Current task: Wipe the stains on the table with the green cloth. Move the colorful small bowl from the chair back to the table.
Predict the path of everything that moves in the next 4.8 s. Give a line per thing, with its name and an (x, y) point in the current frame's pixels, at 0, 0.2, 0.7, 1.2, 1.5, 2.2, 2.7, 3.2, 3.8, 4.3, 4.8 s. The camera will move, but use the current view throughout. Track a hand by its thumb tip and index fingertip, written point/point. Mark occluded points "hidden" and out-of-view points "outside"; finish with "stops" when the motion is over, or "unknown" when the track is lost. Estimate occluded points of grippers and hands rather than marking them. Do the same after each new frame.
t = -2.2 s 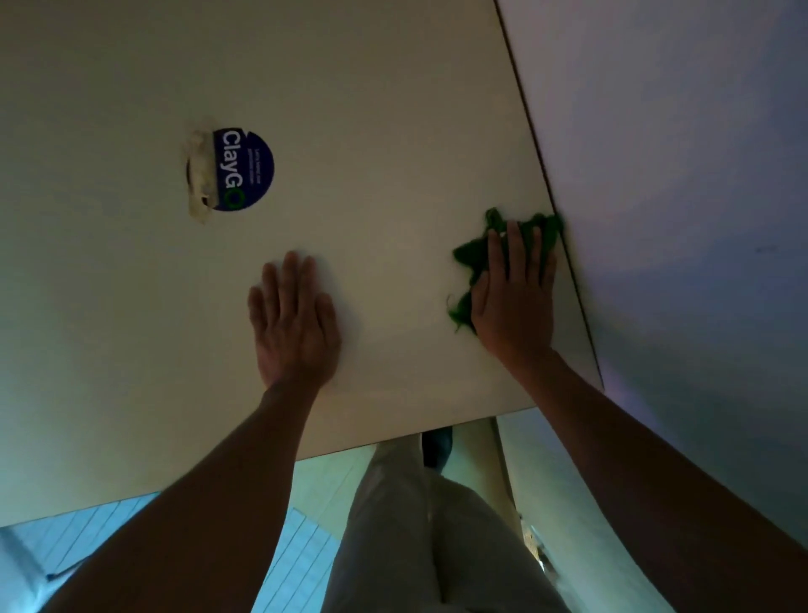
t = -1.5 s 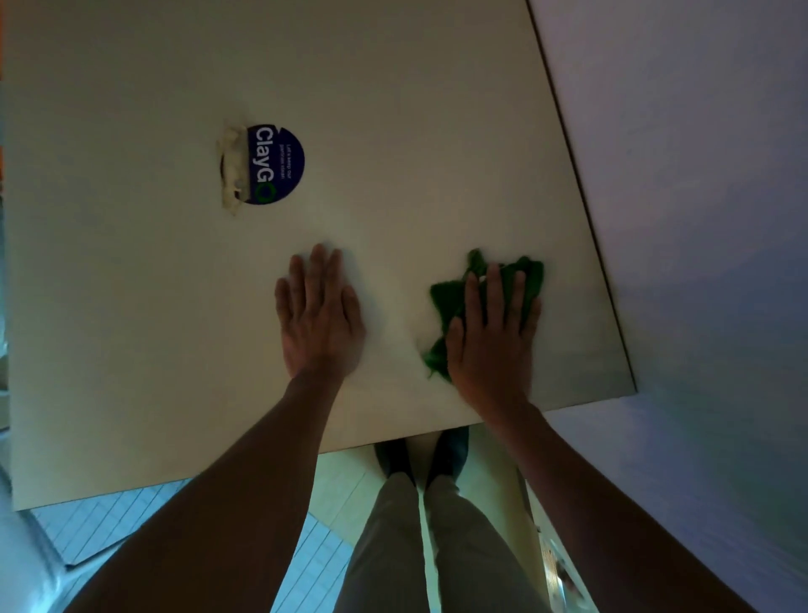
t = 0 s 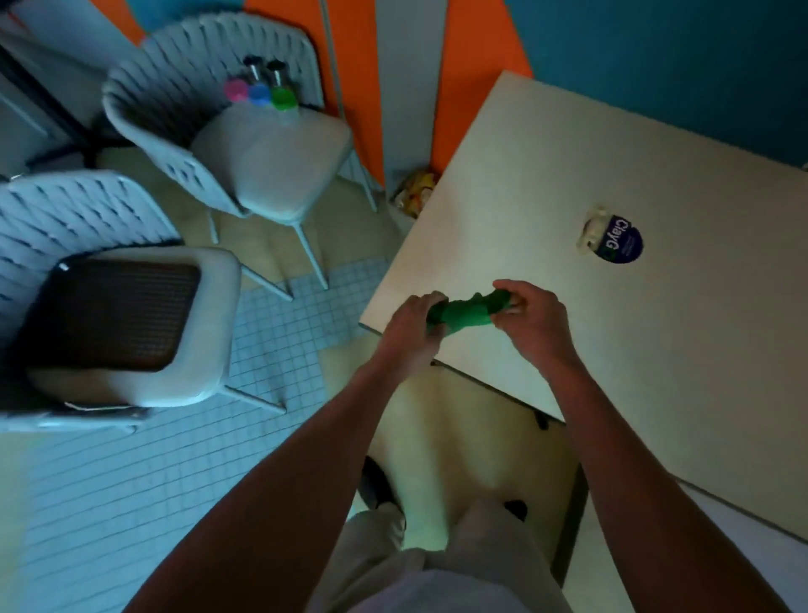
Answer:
green cloth: (468, 311) (365, 300) (218, 308) (164, 303) (158, 307) (163, 322) (152, 327) (152, 327) hidden hidden hidden
left hand: (441, 326)/(444, 300) (336, 312)/(337, 299) (172, 305)/(168, 305) (123, 298)/(124, 305) (118, 301)/(116, 306) (137, 330)/(121, 327) (160, 263)/(153, 250) (237, 192)/(230, 175) (237, 98)/(232, 80) (225, 72)/(217, 62) (239, 86)/(230, 89)
right hand: (494, 320)/(492, 288) (390, 295)/(387, 281) (220, 282)/(221, 276) (152, 286)/(155, 267) (154, 289)/(153, 276) (162, 298)/(170, 289) (183, 240)/(195, 231) (263, 159)/(273, 153) (277, 77)/(288, 74) (267, 65)/(280, 62) (283, 104)/(298, 106)

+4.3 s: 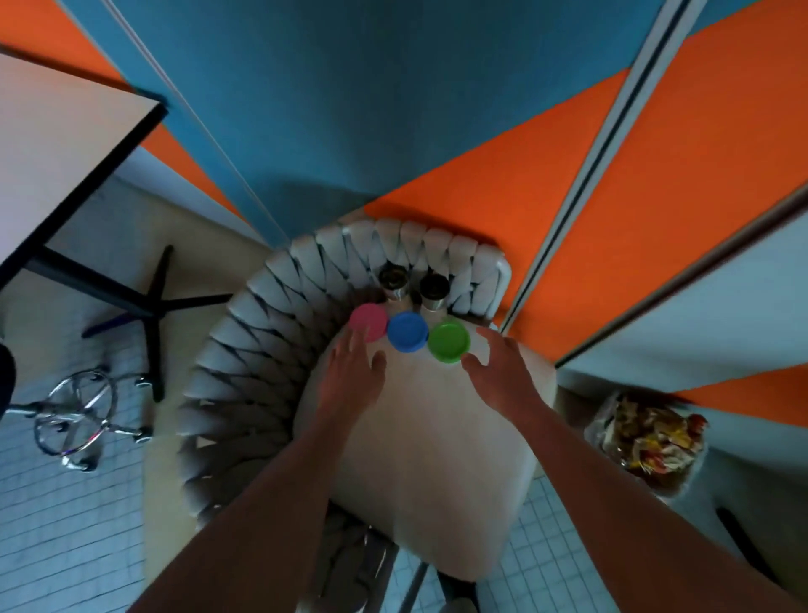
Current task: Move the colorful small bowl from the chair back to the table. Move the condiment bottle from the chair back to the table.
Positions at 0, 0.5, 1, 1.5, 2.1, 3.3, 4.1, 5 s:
row of small bowls with pink, blue and green lids: (408, 332) (407, 332) (504, 366) outside hidden hidden hidden hidden
left hand: (379, 355)/(358, 325) (378, 321)/(357, 310) (446, 367)/(439, 340) outside unknown
right hand: (464, 355)/(478, 329) (452, 349)/(469, 335) (571, 400)/(589, 372) outside unknown

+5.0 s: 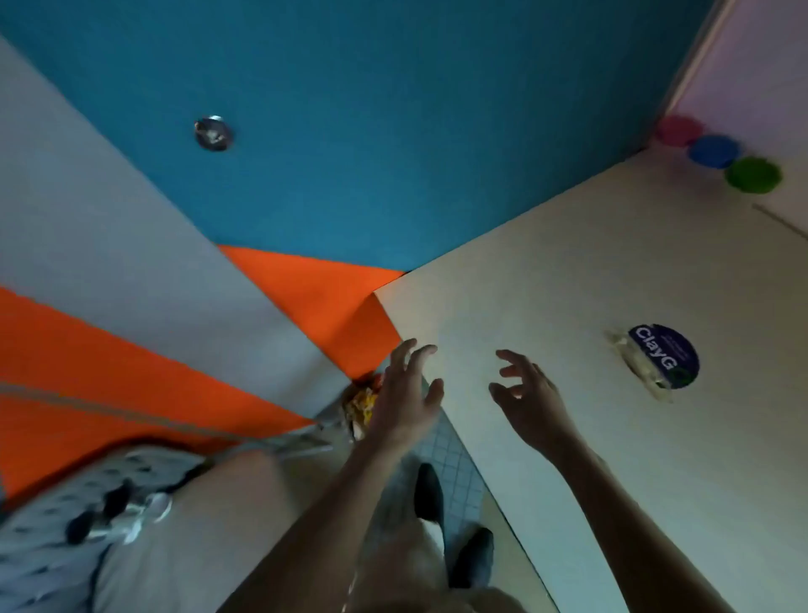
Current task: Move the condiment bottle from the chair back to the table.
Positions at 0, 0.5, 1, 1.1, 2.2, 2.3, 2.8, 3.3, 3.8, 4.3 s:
glass condiment bottle with black top: (101, 527) (101, 527) (101, 527) (101, 527) (145, 515) (167, 495) (314, 394) (536, 302) (719, 188) outside
glass condiment bottle with black top: (136, 504) (136, 504) (136, 504) (136, 504) (177, 460) (202, 442) (384, 379) (622, 335) (807, 242) outside
left hand: (438, 380)/(433, 348) (227, 497)/(217, 478) (102, 551)/(89, 552) (97, 551)/(82, 557) (164, 509)/(142, 515) (185, 492)/(164, 492) (334, 403)/(310, 387) (562, 326)/(526, 293) (735, 212)/(705, 184) outside
right hand: (492, 385)/(496, 352) (271, 441)/(265, 426) (139, 512)/(142, 494) (137, 517)/(140, 493) (169, 485)/(172, 455) (196, 466)/(194, 437) (363, 404)/(379, 371) (592, 353)/(627, 334) (765, 248)/outside outside

